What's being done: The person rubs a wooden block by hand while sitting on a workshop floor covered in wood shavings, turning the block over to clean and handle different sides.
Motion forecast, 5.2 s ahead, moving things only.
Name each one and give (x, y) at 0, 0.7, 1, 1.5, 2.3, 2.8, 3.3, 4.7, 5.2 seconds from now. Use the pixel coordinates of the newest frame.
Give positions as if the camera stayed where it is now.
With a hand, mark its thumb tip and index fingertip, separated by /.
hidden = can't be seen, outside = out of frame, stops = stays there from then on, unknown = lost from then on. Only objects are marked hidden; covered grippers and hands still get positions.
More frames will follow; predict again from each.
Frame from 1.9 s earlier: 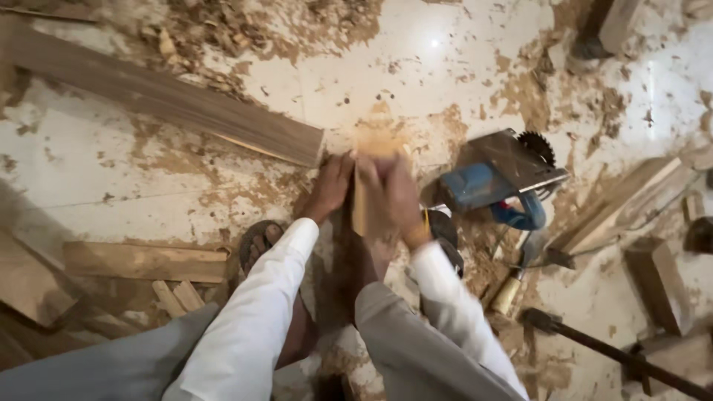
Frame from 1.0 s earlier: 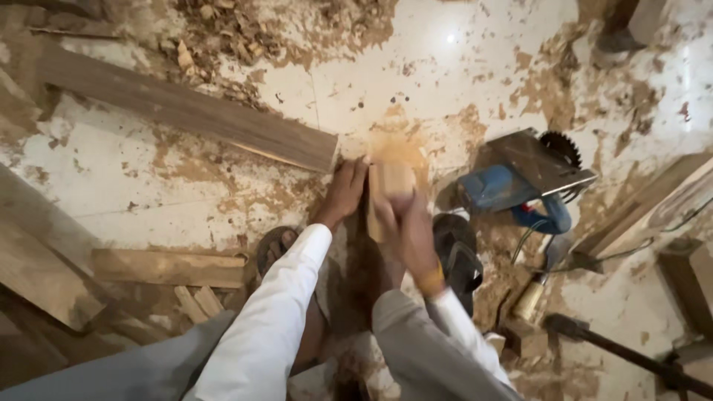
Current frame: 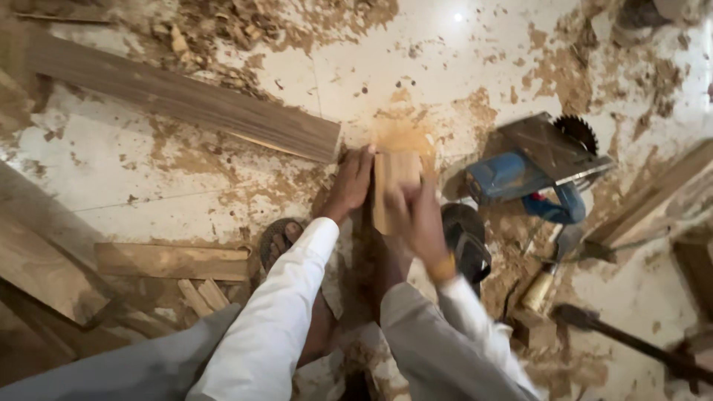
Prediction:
reddish sandpaper block: (408, 194) (398, 206) (392, 147) (396, 160) (393, 141) (405, 165) (405, 210) (404, 219) (408, 209)
right hand: (392, 193)/(407, 174) (384, 201)/(415, 170) (374, 168)/(414, 140) (380, 172)/(412, 145) (377, 155)/(398, 140) (393, 177)/(408, 163) (392, 201)/(422, 170) (390, 201)/(415, 181) (389, 197)/(408, 176)

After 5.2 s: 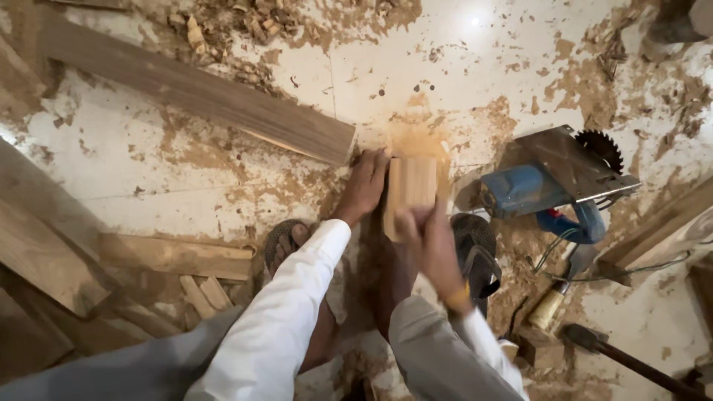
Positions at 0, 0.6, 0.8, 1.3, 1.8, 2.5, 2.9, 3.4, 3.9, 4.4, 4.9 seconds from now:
reddish sandpaper block: (419, 216) (416, 148) (418, 220) (413, 222) (419, 206) (416, 185) (417, 150) (419, 164) (417, 183) (413, 206) (414, 216)
right hand: (400, 203)/(421, 180) (402, 166)/(419, 160) (402, 207)/(421, 193) (396, 206)/(415, 202) (400, 198)/(428, 171) (401, 185)/(426, 164) (399, 160)/(427, 137) (402, 174)/(427, 151) (401, 181)/(422, 161) (394, 200)/(423, 178) (396, 203)/(432, 177)

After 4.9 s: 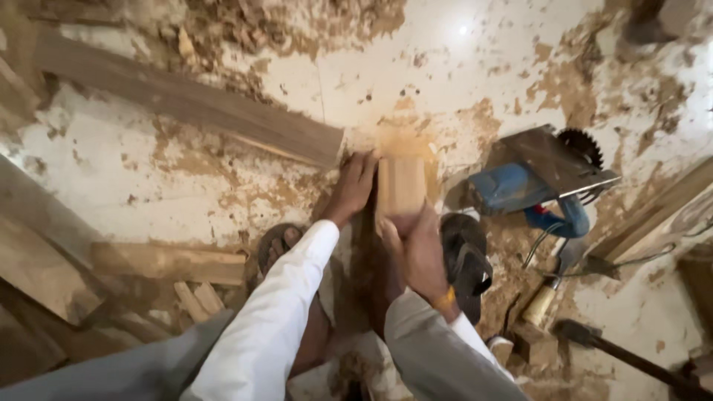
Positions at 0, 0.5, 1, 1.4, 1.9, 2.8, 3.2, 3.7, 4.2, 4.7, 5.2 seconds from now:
reddish sandpaper block: (404, 223) (403, 229) (403, 228) (406, 217) (409, 214) (390, 151) (484, 232) (443, 291) (451, 263) (409, 155) (400, 162)
left hand: (372, 156)/(373, 155) (374, 159)/(377, 157) (373, 159)/(374, 153) (374, 159)/(376, 156) (374, 159)/(374, 155) (364, 164)/(365, 157) (428, 261)/(433, 223) (454, 260)/(453, 214) (432, 155)/(426, 154) (371, 144)/(381, 157) (376, 144)/(381, 165)
right hand: (387, 211)/(420, 185) (387, 215)/(424, 192) (386, 213)/(417, 194) (385, 209)/(414, 187) (393, 209)/(408, 197) (375, 147)/(380, 152) (504, 220)/(489, 238) (453, 295)/(439, 286) (449, 281)/(451, 257) (410, 218)/(410, 175) (405, 190)/(401, 167)

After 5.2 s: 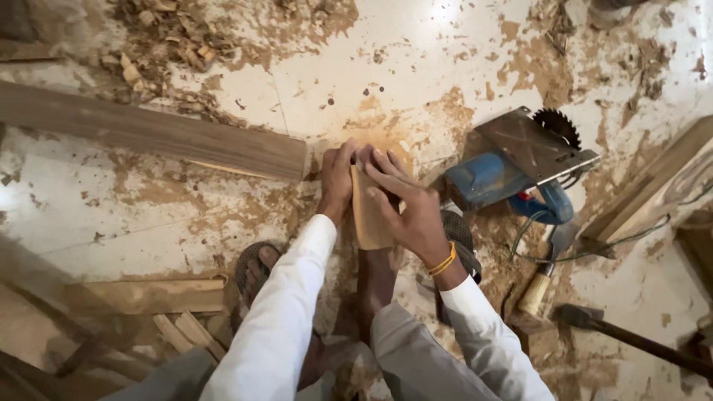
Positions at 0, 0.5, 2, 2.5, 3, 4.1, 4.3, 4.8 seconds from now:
reddish sandpaper block: (369, 159) (367, 147) (360, 171) (375, 227) (379, 219) (378, 206) (375, 143) (374, 159)
left hand: (349, 137)/(357, 158) (349, 136)/(362, 157) (363, 186)/(354, 174) (352, 235)/(350, 213) (389, 266)/(360, 203) (405, 291)/(361, 189) (400, 236)/(354, 137) (406, 246)/(354, 156)
right hand: (378, 189)/(370, 165) (358, 163)/(372, 117) (362, 163)/(361, 118) (370, 226)/(408, 177) (374, 210)/(410, 165) (374, 201)/(407, 159) (371, 159)/(405, 120) (372, 180)/(404, 142)

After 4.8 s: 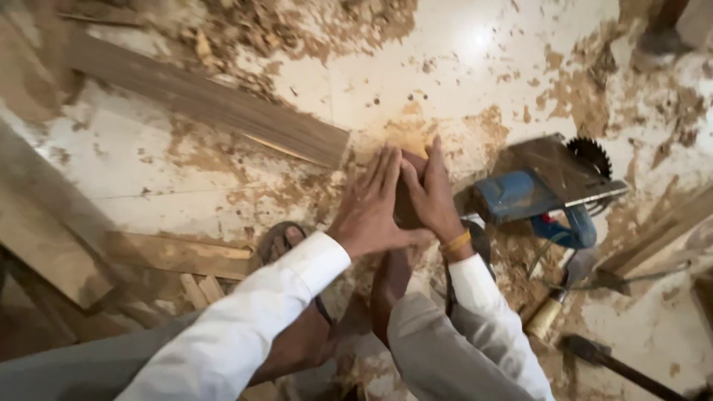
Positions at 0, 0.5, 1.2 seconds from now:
left hand: (430, 244)/(394, 155) (433, 228)/(396, 141) (431, 251)/(394, 156)
right hand: (405, 182)/(439, 151) (405, 163)/(436, 128) (403, 181)/(434, 146)

